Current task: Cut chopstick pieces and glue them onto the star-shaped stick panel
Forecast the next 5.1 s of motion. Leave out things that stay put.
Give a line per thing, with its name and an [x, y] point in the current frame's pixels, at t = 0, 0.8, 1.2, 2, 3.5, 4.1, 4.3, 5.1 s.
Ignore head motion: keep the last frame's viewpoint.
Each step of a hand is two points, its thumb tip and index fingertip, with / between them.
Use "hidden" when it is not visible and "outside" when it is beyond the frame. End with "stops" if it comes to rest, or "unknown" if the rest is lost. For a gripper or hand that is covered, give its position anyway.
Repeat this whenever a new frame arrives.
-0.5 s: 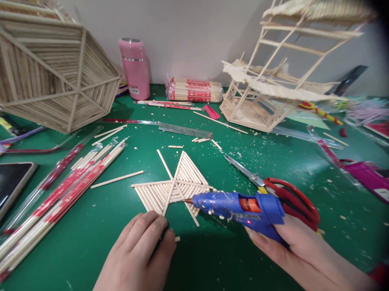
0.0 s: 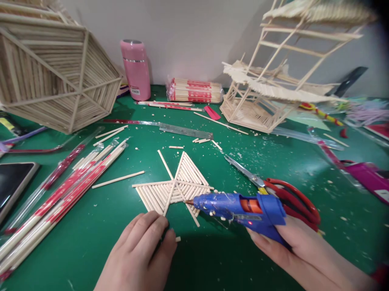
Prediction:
blue hot glue gun: [244, 210] [277, 166] [282, 169] stops
short cut chopstick piece: [177, 239] [179, 238] [178, 222] [176, 199] [176, 203] stops
left hand: [168, 246]/[177, 236] [168, 243]/[180, 235] [169, 249]/[180, 249] [161, 227]/[172, 222] [164, 227]/[170, 222] [163, 228]/[170, 216] [167, 214]/[173, 207] [170, 214]/[174, 205]
right hand: [253, 235]/[249, 232] [290, 171]/[293, 173] [190, 243]/[186, 255] [187, 193]/[184, 201] [181, 198]/[179, 206] [203, 190]/[198, 187] [204, 202]/[201, 200] [192, 205]/[191, 202]

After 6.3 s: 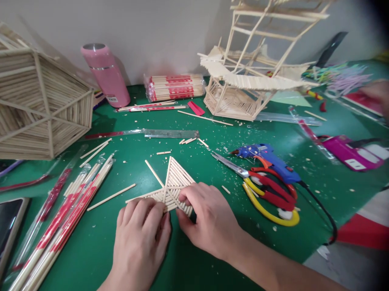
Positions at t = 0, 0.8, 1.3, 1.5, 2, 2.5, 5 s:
blue hot glue gun: [266, 156] [266, 156] [266, 156] [266, 156] [266, 156] [266, 156] [205, 119]
left hand: [164, 213]/[167, 210] [147, 216]/[147, 213] [135, 214]/[138, 213] [133, 211]/[132, 213] [123, 218]/[130, 216] [114, 214]/[114, 205] unknown
right hand: [184, 209]/[182, 205] [221, 181]/[227, 171] [223, 174]/[228, 167] [229, 176]/[234, 170] [227, 195]/[238, 181] [217, 194]/[222, 182] [236, 146]/[229, 128]

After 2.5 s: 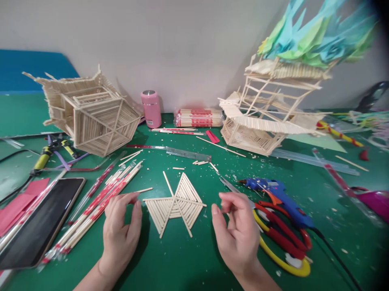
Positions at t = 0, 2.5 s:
blue hot glue gun: [275, 192] [214, 148]
right hand: [215, 209]/[218, 197] [232, 172]/[230, 158]

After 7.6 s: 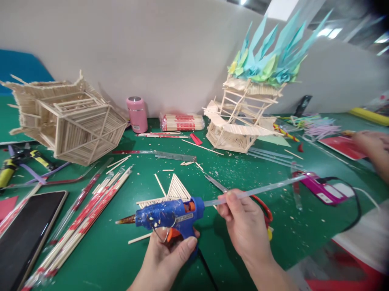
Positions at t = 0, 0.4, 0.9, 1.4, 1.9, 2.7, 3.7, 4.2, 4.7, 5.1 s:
blue hot glue gun: [174, 216] [174, 214] [170, 208] [166, 206] [165, 204] [170, 209] [173, 209] [186, 196] [222, 172] [211, 195]
long translucent glue stick: [257, 191] [239, 192] [246, 191] [220, 190] [219, 191] [232, 193] [241, 191] [242, 184] [280, 155] [246, 177]
left hand: [198, 235]/[194, 231] [196, 234]/[193, 229] [190, 226]/[189, 218] [186, 221]/[186, 217] [183, 220]/[185, 216] [189, 227]/[189, 219] [190, 229]/[190, 221] [211, 237]/[205, 216] [153, 249]/[161, 237] [152, 237]/[157, 237]
right hand: [227, 193]/[220, 200] [221, 192]/[213, 200] [215, 187]/[204, 189] [244, 187]/[238, 179] [233, 187]/[231, 194] [217, 211]/[204, 197] [204, 193]/[200, 198] [187, 210]/[180, 204] [223, 181]/[231, 181] [212, 206]/[218, 217]

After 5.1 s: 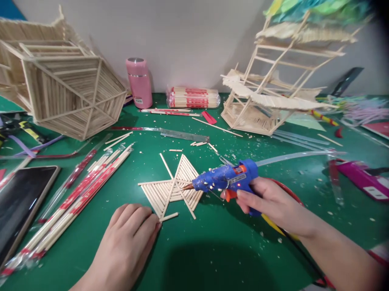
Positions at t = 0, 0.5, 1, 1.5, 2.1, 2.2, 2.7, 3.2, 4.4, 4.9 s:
blue hot glue gun: [234, 179] [257, 150] [237, 175] [224, 186] [218, 194] [218, 194] [222, 194] [215, 197] [229, 193] [233, 194]
long translucent glue stick: [298, 155] [329, 123] [300, 141] [287, 150] [285, 161] [287, 164] [298, 166] [290, 173] [302, 177] [315, 175]
right hand: [236, 193]/[243, 207] [260, 159]/[268, 174] [268, 164]/[263, 179] [230, 197]/[228, 201] [222, 208]/[225, 214] [222, 208]/[229, 217] [225, 207]/[228, 216] [218, 210]/[220, 216] [229, 207]/[225, 208] [233, 208]/[228, 207]

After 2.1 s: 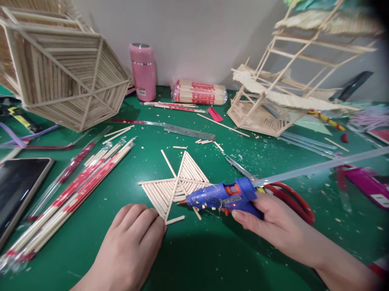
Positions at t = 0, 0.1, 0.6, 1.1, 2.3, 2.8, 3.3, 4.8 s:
blue hot glue gun: [230, 197] [230, 197] [235, 198] [227, 200] [241, 197] [246, 198] hidden [262, 160]
long translucent glue stick: [322, 166] [323, 169] [339, 173] [329, 180] [342, 185] [359, 184] hidden [296, 150]
bare wooden chopstick: [168, 222] [168, 222] [168, 222] [168, 222] [168, 222] [168, 222] [168, 222] [167, 208]
left hand: [160, 230]/[167, 227] [160, 230]/[167, 227] [162, 228]/[166, 228] [161, 226]/[167, 228] [162, 226]/[168, 227] [161, 228]/[166, 228] [161, 227]/[166, 228] [154, 217]/[165, 210]
right hand: [232, 213]/[234, 218] [232, 213]/[238, 223] [236, 212]/[237, 221] [228, 215]/[228, 220] [240, 212]/[233, 212] [244, 213]/[236, 211] unknown

